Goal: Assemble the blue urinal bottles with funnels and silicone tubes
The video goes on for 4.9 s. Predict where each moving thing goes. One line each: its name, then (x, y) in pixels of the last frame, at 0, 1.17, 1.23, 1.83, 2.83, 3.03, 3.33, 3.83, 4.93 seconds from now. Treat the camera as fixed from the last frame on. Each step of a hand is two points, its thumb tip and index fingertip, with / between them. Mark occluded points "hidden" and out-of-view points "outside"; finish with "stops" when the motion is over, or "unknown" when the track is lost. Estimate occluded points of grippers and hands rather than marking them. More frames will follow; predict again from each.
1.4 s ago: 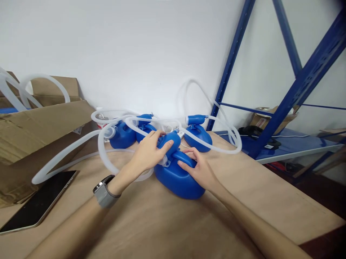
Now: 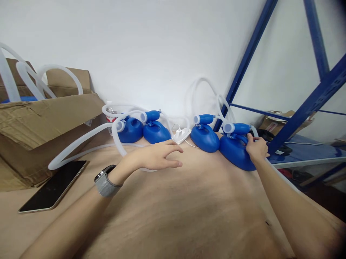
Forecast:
translucent silicone tube: (265, 153) (289, 175) stops
blue urinal bottle: (205, 138) (200, 122) (200, 119) (200, 100) (182, 149) (189, 157) (189, 160) (191, 171) (184, 177)
blue funnel with hook: (205, 119) (214, 101) (216, 97) (225, 76) (167, 130) (177, 140) (182, 134) (180, 141) (173, 139)
translucent silicone tube with bottle cap: (203, 79) (224, 62) (226, 58) (242, 47) (83, 48) (96, 46) (113, 59) (118, 59) (117, 69)
translucent round funnel lid: (197, 119) (208, 97) (212, 92) (228, 69) (159, 148) (167, 156) (171, 144) (167, 143) (149, 156)
white plastic funnel ring: (197, 119) (208, 98) (212, 93) (227, 70) (158, 145) (170, 154) (175, 143) (172, 142) (163, 139)
white plastic bottle-neck ring: hidden hidden hidden hidden (147, 126) (157, 133) hidden hidden hidden
left hand: (183, 164)/(183, 154) (176, 174)/(175, 158) (176, 174)/(175, 158) (175, 174)/(175, 159) (166, 165)/(165, 158) (162, 156)/(161, 147) (174, 148)/(168, 139) (176, 149)/(172, 137) (147, 163)/(150, 161)
right hand: (248, 133)/(249, 139) (210, 115)/(222, 104) (211, 112)/(223, 102) (216, 94)/(228, 87) (186, 144)/(177, 130) (191, 152)/(182, 140) (190, 149)/(185, 134) (171, 152)/(168, 133) (162, 148)/(166, 132)

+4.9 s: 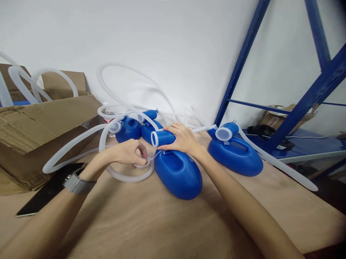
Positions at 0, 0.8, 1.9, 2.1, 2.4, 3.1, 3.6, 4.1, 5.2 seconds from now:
translucent silicone tube with bottle cap: (105, 66) (105, 66) (105, 66) (105, 66) (105, 66) (105, 66) (105, 66) (105, 66) (111, 76)
translucent round funnel lid: (145, 156) (122, 163) (124, 168) stops
white plastic funnel ring: (155, 139) (154, 141) (150, 142) (150, 141) (150, 141) (153, 140) (149, 140) (136, 160) (142, 170)
left hand: (143, 163)/(146, 161) (136, 159)/(138, 156) (157, 150)/(150, 152) (158, 149)/(149, 151) (159, 147)/(149, 149) (156, 148)/(154, 132) (155, 144)/(151, 144) (140, 164)/(126, 166) (170, 149)/(162, 136)
right hand: (158, 148)/(162, 132) (157, 150)/(160, 133) (157, 150)/(157, 133) (157, 150)/(158, 133) (157, 149)/(159, 133) (158, 148)/(161, 133) (157, 149)/(160, 133) (158, 149)/(161, 132) (179, 137)/(181, 144)

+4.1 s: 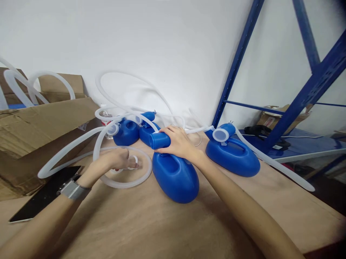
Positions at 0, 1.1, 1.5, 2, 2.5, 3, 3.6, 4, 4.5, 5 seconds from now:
translucent silicone tube with bottle cap: (103, 72) (106, 78) (102, 78) (100, 79) (100, 85) (100, 80) (99, 81) (95, 85) (96, 86) (96, 77)
white plastic funnel ring: (133, 163) (139, 173) stops
left hand: (137, 167)/(123, 168) (167, 151)/(159, 138) (166, 151)/(158, 139) (165, 151)/(155, 141) (163, 152)/(154, 141) (164, 153)/(158, 141) (163, 151)/(159, 138) (163, 152)/(157, 137) (163, 151)/(157, 138) (164, 155)/(158, 144)
right hand: (156, 150)/(158, 134) (176, 139)/(178, 145) (176, 135)/(173, 135) (174, 134)/(174, 134) (186, 127)/(186, 127) (184, 119)/(183, 121) (185, 117)/(185, 120) (185, 118)/(185, 121) (184, 118)/(185, 121) (192, 118)/(196, 119)

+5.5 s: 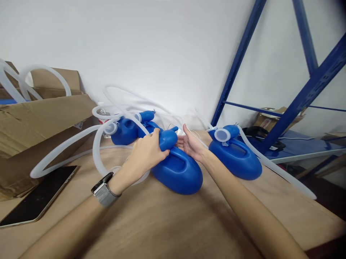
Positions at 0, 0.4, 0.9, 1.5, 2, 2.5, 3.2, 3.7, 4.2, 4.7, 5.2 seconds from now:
blue urinal bottle: (178, 170) (178, 173) (183, 167) (184, 169) (185, 168) (184, 169) (186, 168) (186, 167) (187, 170) stops
blue funnel with hook: (167, 140) (166, 141) (131, 160) (140, 163) stops
translucent silicone tube with bottle cap: (110, 86) (110, 86) (110, 86) (118, 86) (117, 94) (115, 97) (102, 109) (109, 109) stops
white plastic bottle-neck ring: hidden hidden (158, 137) (158, 137) (158, 137) (158, 137) (158, 137) (158, 141) (156, 145) (160, 143) (158, 146)
left hand: (167, 150)/(160, 137) (165, 149)/(158, 137) (135, 161)/(132, 155) (158, 142)/(154, 135) (159, 144)/(162, 135) (161, 137)/(162, 134) (144, 130)/(140, 130) (160, 142)/(154, 144) (155, 135)/(152, 144) (166, 145)/(156, 149) (167, 149)/(151, 151)
right hand: (181, 125)/(172, 137) (169, 155)/(166, 141) (177, 154)/(173, 144) (165, 142)/(169, 147) (168, 138)/(169, 141) (165, 138)/(167, 142) (160, 147)/(167, 153) (160, 152)/(166, 149) (160, 155)/(166, 151) (160, 158)/(164, 149) (161, 162)/(162, 152)

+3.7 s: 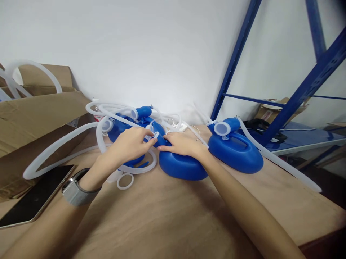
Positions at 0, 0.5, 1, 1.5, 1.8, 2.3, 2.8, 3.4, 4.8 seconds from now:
white plastic bottle-neck ring: (155, 137) (154, 141) (157, 138) (155, 142) (155, 143) (154, 147) (156, 144) stops
left hand: (156, 138)/(151, 140) (152, 130)/(149, 141) (163, 140)/(153, 145) (163, 144)/(148, 147) (164, 148)/(149, 149) (163, 144)/(151, 149) (155, 149)/(150, 149) (153, 152)/(150, 151) (148, 153)/(150, 149)
right hand: (157, 148)/(164, 145) (158, 151)/(164, 147) (157, 154)/(162, 145) (158, 158)/(160, 148) stops

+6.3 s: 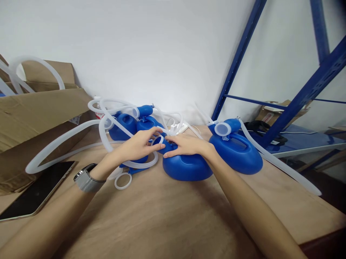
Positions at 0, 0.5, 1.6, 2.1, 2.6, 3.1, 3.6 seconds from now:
blue urinal bottle: (187, 165) (185, 166) (184, 167) (184, 167) (182, 158) stops
blue funnel with hook: (137, 160) (137, 160) (137, 160) (137, 160) (127, 162) (127, 136) (149, 115)
translucent silicone tube with bottle cap: (101, 101) (101, 101) (101, 101) (98, 100) (96, 101) (106, 139) (115, 124)
white plastic bottle-neck ring: (158, 142) (155, 139) (150, 146) (131, 138) (122, 140) (124, 116) (124, 105)
left hand: (167, 145)/(164, 136) (166, 139)/(157, 143) (162, 148)/(158, 140) (133, 145)/(138, 139) (122, 146)/(125, 140) (128, 115)/(128, 107) (130, 108)/(127, 95)
right hand: (162, 156)/(164, 145) (161, 158)/(159, 145) (159, 159)/(160, 147) (160, 158)/(158, 141) (131, 164)/(128, 154) (124, 147)/(128, 128) (144, 119)/(151, 106)

